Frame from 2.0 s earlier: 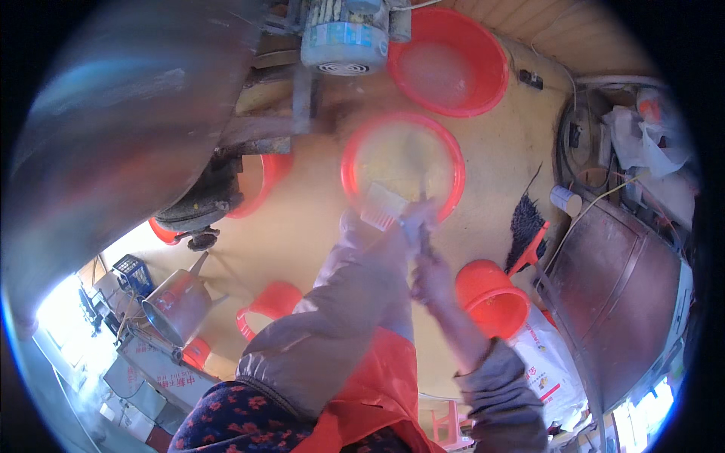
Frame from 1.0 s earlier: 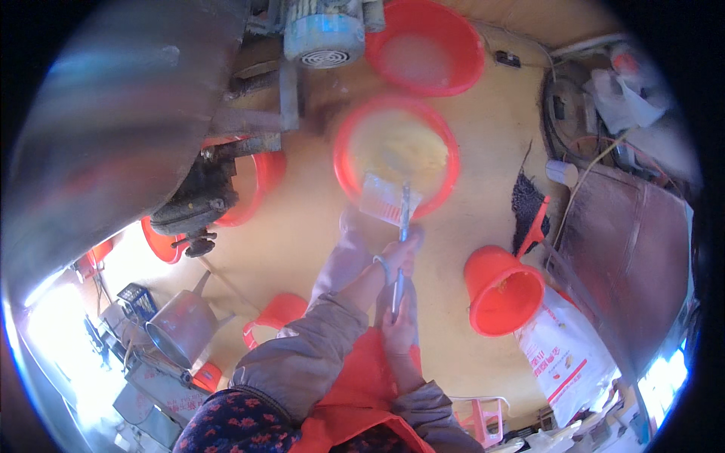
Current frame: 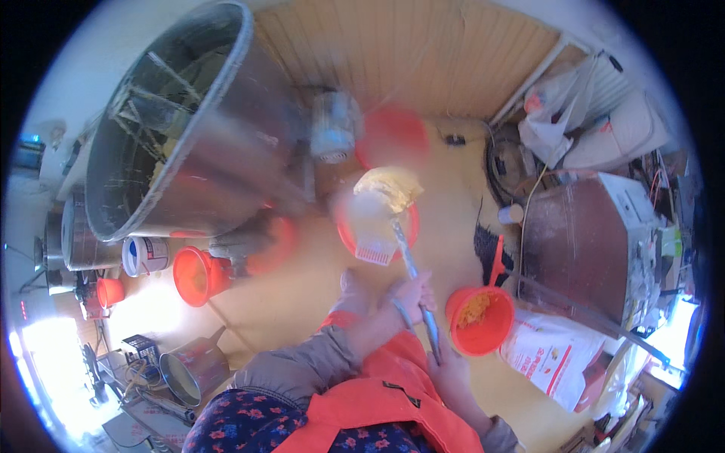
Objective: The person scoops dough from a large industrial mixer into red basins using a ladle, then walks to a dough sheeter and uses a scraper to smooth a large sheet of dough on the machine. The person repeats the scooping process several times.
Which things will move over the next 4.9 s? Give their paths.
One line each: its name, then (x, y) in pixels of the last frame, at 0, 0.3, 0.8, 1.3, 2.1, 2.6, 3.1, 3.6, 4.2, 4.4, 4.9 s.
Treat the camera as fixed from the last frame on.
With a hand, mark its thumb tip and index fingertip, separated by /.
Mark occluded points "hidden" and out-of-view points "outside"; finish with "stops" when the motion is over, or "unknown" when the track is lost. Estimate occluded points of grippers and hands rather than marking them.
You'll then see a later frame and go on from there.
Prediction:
long-handled metal ladle: (409, 263) (399, 227) (184, 83) (212, 102) (199, 96) (192, 112) (242, 94) (205, 115) (193, 113) (196, 113) (186, 111)
lump of yellow dough: (389, 188) (335, 114) (133, 57) (160, 84) hidden hidden hidden hidden hidden hidden hidden
left hand: (428, 271)/(419, 286) (438, 238)/(433, 277) (227, 61)/(235, 69) (248, 103)/(252, 109) (248, 115)/(244, 118) (233, 127)/(236, 137) (290, 104)/(310, 98) (245, 128)/(246, 136) (238, 132)/(234, 137) (235, 130)/(232, 134) (230, 123)/(224, 126)
right hand: (431, 357)/(442, 328) (455, 395)/(476, 349) (255, 131)/(251, 127) (268, 160)/(249, 155) (262, 184)/(265, 193) (254, 199)/(271, 218) (296, 182)/(262, 192) (265, 206)/(281, 224) (244, 213)/(244, 218) (246, 206)/(256, 217) (241, 197)/(252, 211)

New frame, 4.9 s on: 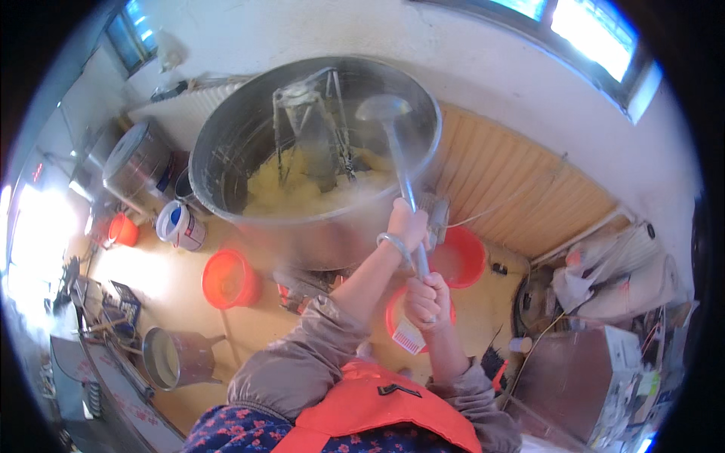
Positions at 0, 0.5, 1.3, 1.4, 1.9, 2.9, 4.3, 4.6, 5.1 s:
long-handled metal ladle: (403, 181) (484, 247) (460, 330) (457, 329) (441, 346) (437, 355) (456, 318) (464, 291) (460, 294)
left hand: (424, 213)/(416, 210) (494, 317)/(495, 303) (396, 341)/(396, 342) (397, 340)/(397, 340) (391, 333)/(391, 331) (458, 415)/(458, 409) (445, 316)/(448, 316) (451, 295)/(454, 296) (460, 299)/(462, 302)
right hand: (430, 278)/(435, 292) (483, 372)/(490, 333) (466, 359)/(467, 346) (462, 357)/(463, 344) (435, 382)/(444, 374) (418, 398)/(421, 393) (477, 313)/(477, 317) (484, 277)/(486, 281) (486, 278)/(487, 283)

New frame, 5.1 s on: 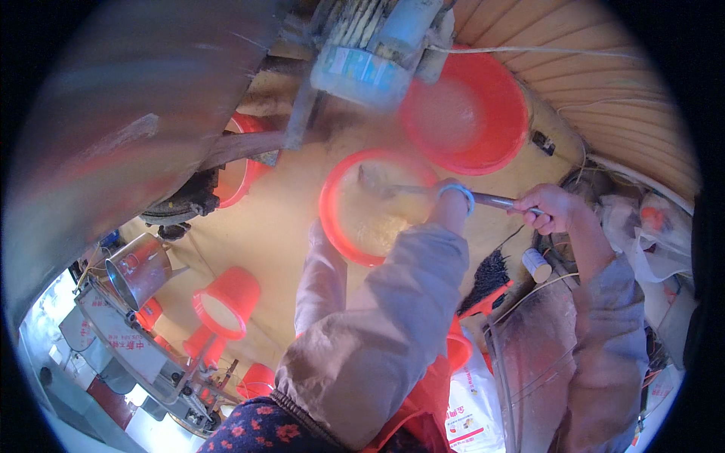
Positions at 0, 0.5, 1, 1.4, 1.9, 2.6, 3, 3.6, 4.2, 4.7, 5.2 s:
long-handled metal ladle: (459, 196) (401, 245) (349, 248) (354, 268) (348, 364) hidden hidden hidden hidden hidden hidden
lump of yellow dough: hidden hidden (392, 188) (390, 212) (365, 308) hidden hidden hidden hidden hidden hidden
left hand: (462, 190)/(466, 195) (410, 222)/(406, 233) (364, 248)/(352, 257) (359, 279)/(349, 289) (362, 373)/(350, 379) unknown
right hand: (516, 205)/(514, 216) (409, 300)/(421, 300) (310, 297)/(312, 301) (311, 331)/(314, 332) (317, 423)/(324, 422) unknown

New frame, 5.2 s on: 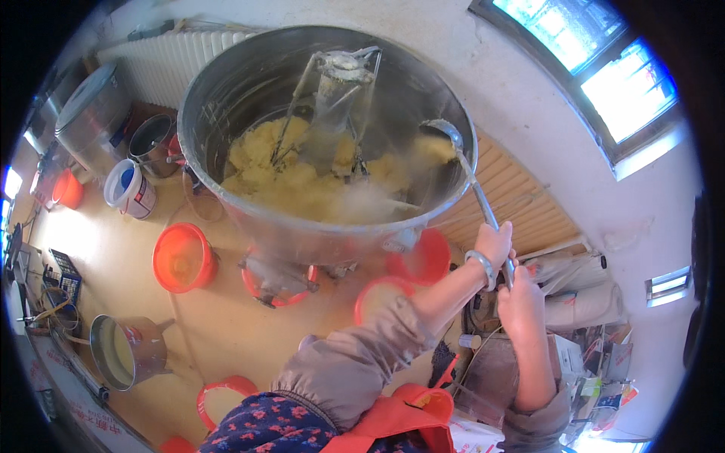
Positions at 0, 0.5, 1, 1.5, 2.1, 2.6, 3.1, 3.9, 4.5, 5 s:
long-handled metal ladle: (481, 200) (528, 202) (447, 350) (427, 329) (407, 328) (414, 330) (415, 328) (413, 322) (394, 329) (384, 338)
left hand: (512, 222)/(506, 234) (557, 246)/(540, 255) (453, 358)/(453, 363) (422, 329)/(426, 334) (404, 330)/(406, 333) (418, 338)/(413, 340) (424, 332)/(425, 333) (427, 321)/(428, 324) (397, 331)/(395, 335) (389, 341)/(386, 348)
right hand: (507, 291)/(515, 276) (534, 314)/(535, 301) (447, 396)/(446, 396) (442, 344)/(442, 345) (418, 349)/(419, 351) (437, 355)/(433, 353) (455, 339)/(450, 342) (451, 334)/(456, 336) (399, 347)/(400, 347) (380, 364)/(381, 363)

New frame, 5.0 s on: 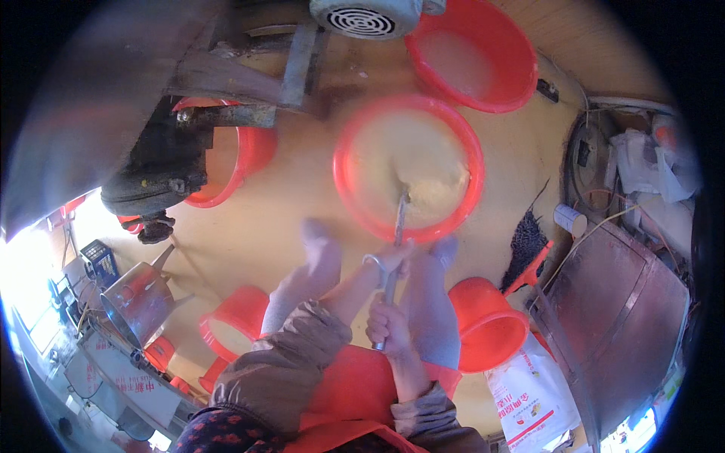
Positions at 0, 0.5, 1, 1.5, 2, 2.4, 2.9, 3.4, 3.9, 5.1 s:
long-handled metal ladle: (398, 238) (388, 238) (400, 226) (400, 227) (396, 237) (397, 238) (413, 232) (434, 226) (421, 242) (399, 290)
large lump of yellow dough: (436, 187) (432, 186) (433, 170) (434, 156) (431, 158) (430, 160) (436, 161) (437, 152) (424, 160) (420, 196)
left hand: (413, 239)/(407, 255) (394, 243)/(390, 258) (410, 228)/(401, 242) (410, 222)/(403, 237) (403, 247)/(394, 261) (405, 251)/(394, 265) (427, 229)/(417, 245) (447, 221)/(441, 236) (433, 249)/(426, 262) (410, 293)/(397, 307)
right hand: (377, 304)/(380, 302) (357, 301)/(361, 299) (372, 292)/(378, 292) (373, 286)/(379, 287) (368, 313)/(375, 315) (368, 315)/(376, 318) (397, 293)/(399, 294) (418, 294)/(425, 292) (401, 318)/(409, 319) (369, 362)/(377, 362)

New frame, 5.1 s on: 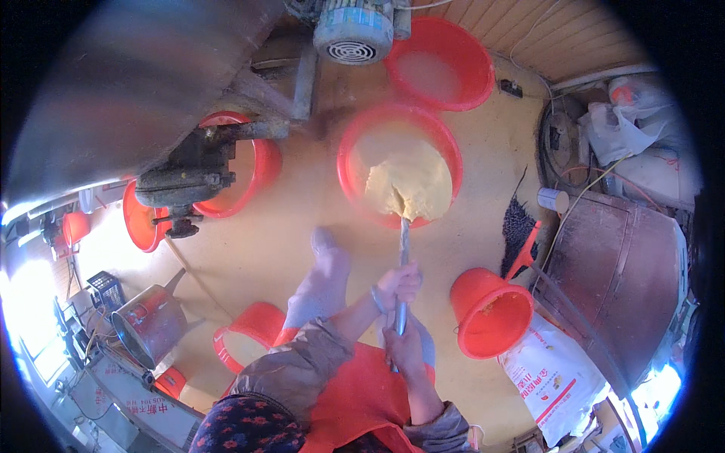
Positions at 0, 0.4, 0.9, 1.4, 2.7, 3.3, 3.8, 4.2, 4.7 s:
long-handled metal ladle: (404, 258) (414, 254) (424, 268) outside hidden hidden (466, 240) (422, 218) hidden
large lump of yellow dough: (410, 181) (410, 180) (409, 182) (493, 128) hidden hidden hidden hidden hidden
left hand: (414, 262)/(405, 275) (424, 250)/(411, 264) (440, 258)/(427, 279) (563, 412)/outside unknown
right hand: (386, 327)/(394, 328) (404, 322)/(407, 321) (418, 352)/(427, 351) outside unknown

